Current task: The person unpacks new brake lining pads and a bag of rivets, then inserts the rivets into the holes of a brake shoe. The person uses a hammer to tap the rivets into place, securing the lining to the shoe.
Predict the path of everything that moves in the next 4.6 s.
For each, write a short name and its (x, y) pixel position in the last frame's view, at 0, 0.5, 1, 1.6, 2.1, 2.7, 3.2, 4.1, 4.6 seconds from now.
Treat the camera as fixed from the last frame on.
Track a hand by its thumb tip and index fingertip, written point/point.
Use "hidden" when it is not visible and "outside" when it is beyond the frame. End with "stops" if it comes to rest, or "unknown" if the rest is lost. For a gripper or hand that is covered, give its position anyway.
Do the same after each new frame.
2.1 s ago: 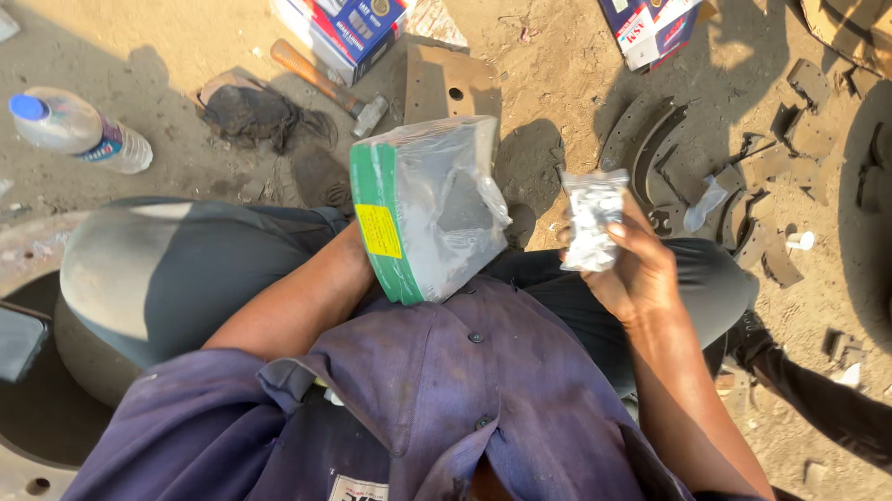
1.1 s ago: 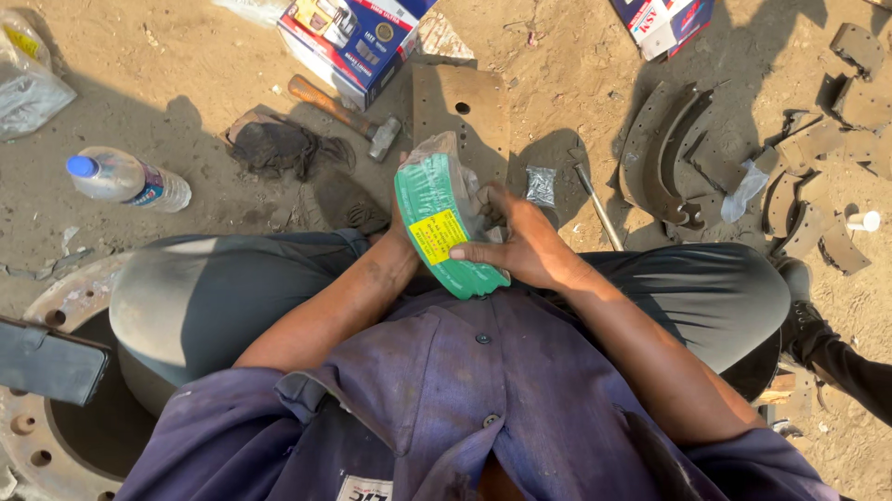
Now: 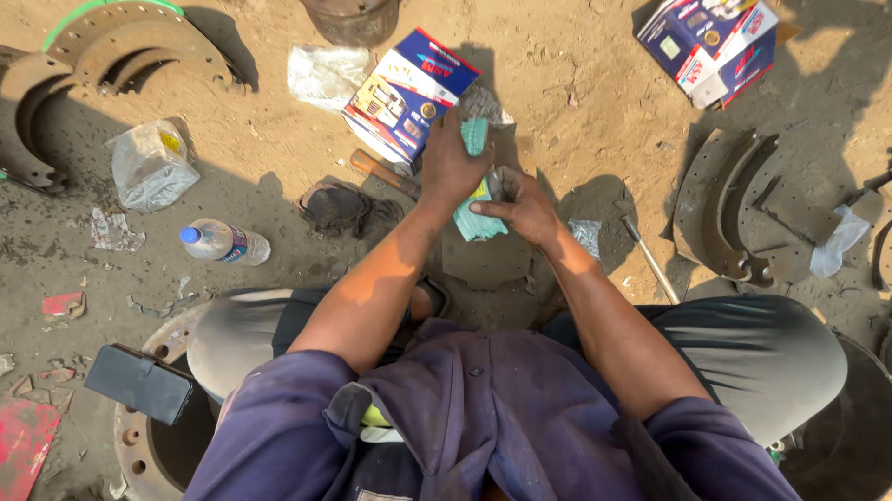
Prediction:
stack of green-edged brake linings: (478, 181) (479, 176) (490, 189) (494, 180) (498, 186) (474, 195) (495, 154) (484, 130) (476, 113)
clear plastic wrapper with yellow label: (485, 188) (487, 191) (493, 232) (498, 213) (497, 202) (470, 227) (498, 155) (493, 148) (480, 124)
left hand: (493, 147)/(460, 108) (496, 137)/(467, 99) (492, 146)/(456, 121) (487, 121)/(460, 109) (495, 153)/(468, 124) (485, 184)/(476, 142) (498, 164)/(485, 114) (504, 151)/(492, 111) (498, 143)/(492, 128)
right hand: (474, 209)/(494, 201) (488, 201)/(506, 208) (486, 300)/(489, 290) (475, 301)/(476, 267) (497, 239)/(528, 184) (465, 228)/(505, 163) (485, 209)/(522, 132) (486, 205)/(523, 132) (481, 199)/(517, 123)

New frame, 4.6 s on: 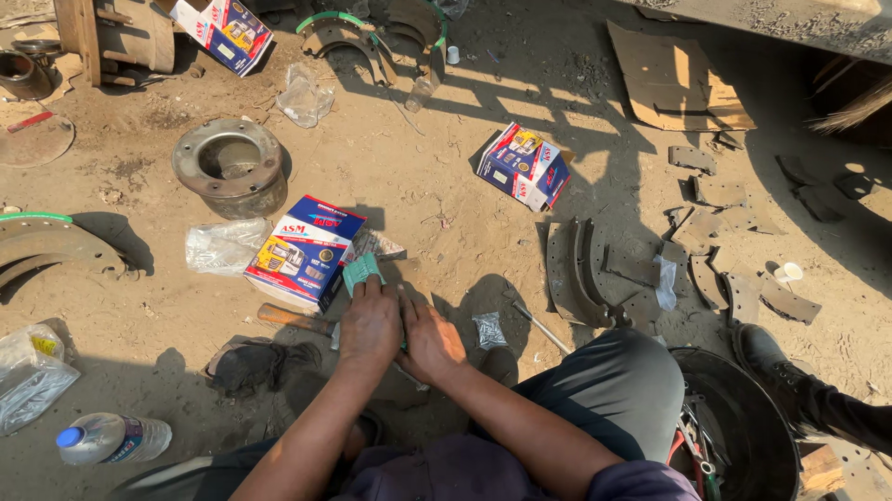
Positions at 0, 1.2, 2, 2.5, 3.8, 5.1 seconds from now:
stack of green-edged brake linings: (371, 292) (396, 314) (396, 307) (390, 311) (410, 309) (414, 305)
clear plastic wrapper with yellow label: (376, 299) (401, 318) (403, 317) (395, 316) (440, 350) (410, 332)
left hand: (392, 310)/(386, 300) (410, 324)/(398, 312) (395, 311)/(390, 319) (399, 311)/(378, 302) (423, 301)/(411, 307) (421, 308)/(400, 258)
right hand: (392, 357)/(405, 292) (411, 362)/(423, 305) (399, 354)/(427, 310) (398, 354)/(416, 306) (419, 345)/(431, 308) (428, 310)/(429, 296)

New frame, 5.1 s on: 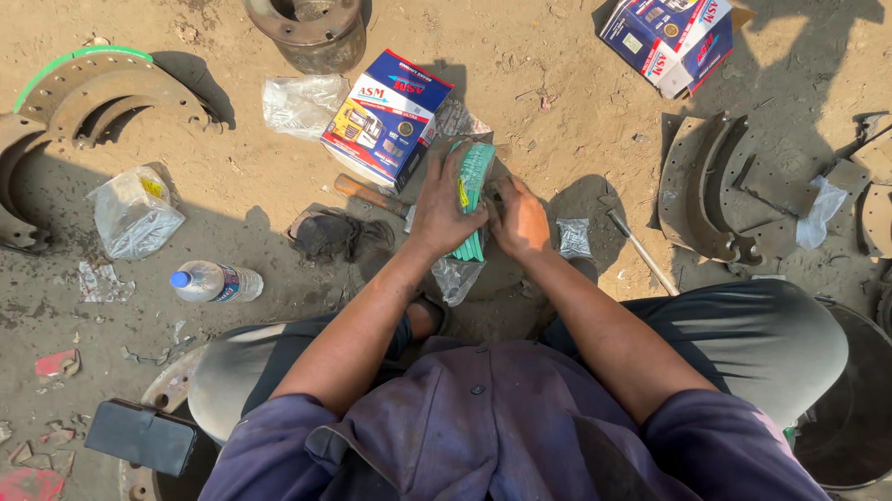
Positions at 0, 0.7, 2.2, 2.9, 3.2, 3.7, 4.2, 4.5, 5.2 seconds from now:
stack of green-edged brake linings: (472, 198) (461, 191) (446, 215) (476, 212) (486, 216) (480, 226) (470, 216) (480, 206) (501, 207)
clear plastic wrapper with yellow label: (464, 230) (458, 224) (465, 232) (490, 230) (503, 230) (485, 277) (467, 255) (493, 201) (504, 204)
left hand: (483, 206)/(466, 137) (475, 199)/(459, 128) (445, 211)/(408, 190) (461, 199)/(440, 186) (463, 194)/(440, 182) (449, 201)/(445, 206) (437, 189)/(459, 198) (468, 221)/(439, 167) (477, 250)/(462, 185)
right hand: (488, 203)/(491, 184) (489, 216)/(494, 187) (497, 231)/(512, 213) (530, 242)/(532, 233) (540, 260)/(529, 256) (524, 295)/(521, 266) (485, 256)/(486, 251) (510, 204)/(512, 205) (522, 189)/(539, 206)

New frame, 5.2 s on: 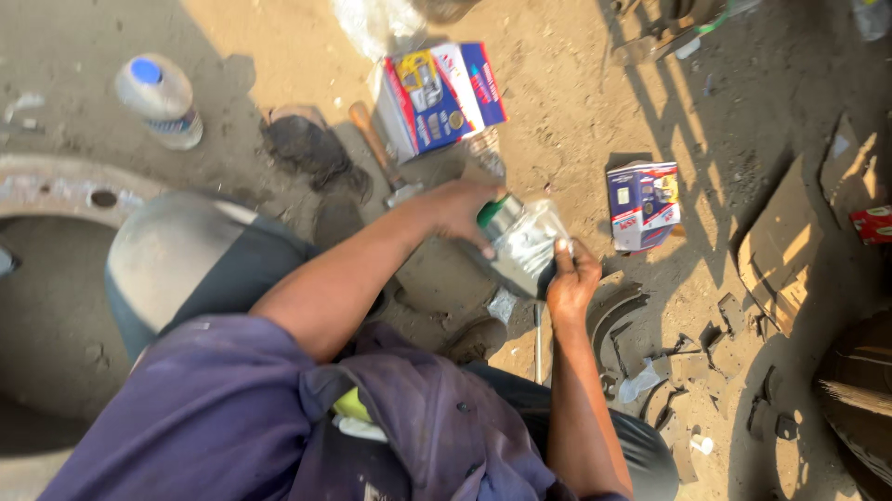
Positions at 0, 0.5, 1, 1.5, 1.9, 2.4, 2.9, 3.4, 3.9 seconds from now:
stack of green-edged brake linings: (523, 239) (504, 228) (504, 221) (512, 224) (498, 218) (469, 197) (505, 192) (525, 264) (578, 288)
clear plastic wrapper with yellow label: (534, 239) (531, 224) (489, 257) (468, 274) (468, 262) (531, 334) (693, 291) (581, 318) (581, 318)
left hand: (484, 258)/(500, 201) (484, 237)/(478, 179) (484, 215)/(477, 189) (495, 194)/(472, 191) (472, 179)/(459, 179) (437, 146)/(435, 157) (472, 134)/(486, 143) (518, 200)/(506, 218) (568, 245)/(558, 260)
right hand: (558, 239)/(556, 259) (563, 234)/(562, 235) (536, 294)/(530, 272) (470, 296)/(471, 294) (469, 296)/(491, 246) (519, 345)/(510, 334) (680, 302)/(736, 286) (596, 311)/(580, 295) (614, 288)/(593, 299)

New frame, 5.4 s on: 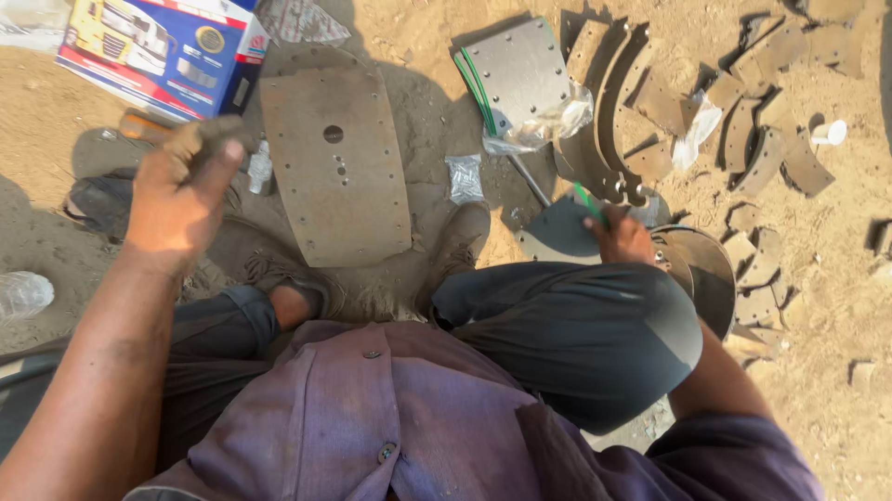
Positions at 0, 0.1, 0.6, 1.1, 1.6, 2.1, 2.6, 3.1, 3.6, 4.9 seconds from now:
grey brake lining pad: (564, 230) (558, 243) (542, 189) stops
grey brake lining pad: hidden hidden (520, 57) (522, 58) (557, 238) (572, 234) stops
grey brake lining pad with large hole: hidden hidden hidden hidden (516, 59) (516, 59) (522, 63) (511, 76) (402, 217) (344, 117)
rusty curved brake shoe: (336, 160) (336, 160) (336, 160) (336, 160) (336, 160) (336, 164) (334, 176) (355, 169) (350, 213) (350, 213)
left hand: (235, 150)/(233, 128) (244, 163)/(237, 145) (314, 194)/(243, 119) (315, 206)/(246, 126) (321, 210)/(253, 141) (308, 205)/(265, 162) (307, 223)/(279, 197) (323, 214)/(285, 200) (387, 227)/(371, 168) (312, 160)/(269, 132)
right hand: (588, 224)/(600, 211) (585, 240)/(599, 236) (536, 81)/(571, 53) (542, 77)/(574, 61) (612, 251)/(621, 234) (591, 112)/(604, 101) (527, 66)/(573, 48) (513, 76)/(543, 63) (457, 184)/(440, 154) (405, 107)/(418, 101)

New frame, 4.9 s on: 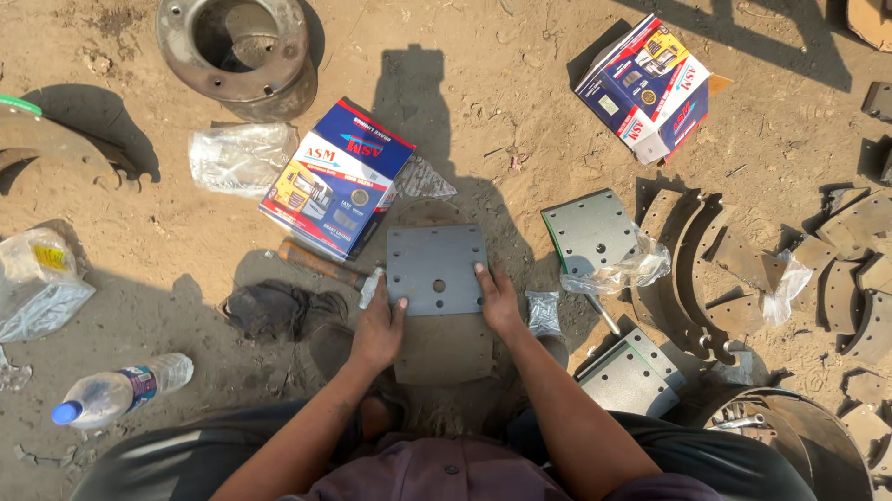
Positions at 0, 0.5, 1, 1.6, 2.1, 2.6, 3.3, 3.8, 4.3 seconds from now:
grey brake lining pad with large hole: (436, 270) (433, 289) (446, 304) (445, 341) (450, 336) (462, 325) stops
rusty curved brake shoe: (442, 334) (442, 334) (448, 384) (440, 415) (437, 400) (453, 390) stops
left hand: (408, 298)/(381, 273) (398, 265)/(397, 277) (393, 292)/(399, 286) (401, 309)/(411, 290) (411, 279)/(413, 274) (419, 283)/(423, 281) (422, 273)/(412, 264) (421, 278)/(428, 278) (420, 277)/(429, 274)
right hand: (482, 267)/(492, 261) (476, 278)/(474, 278) (512, 295)/(504, 317) (511, 294)/(509, 285) (520, 302)/(509, 312) (532, 294)/(535, 322) (534, 286)/(530, 282) (531, 287)/(530, 321) (543, 293)/(540, 302)

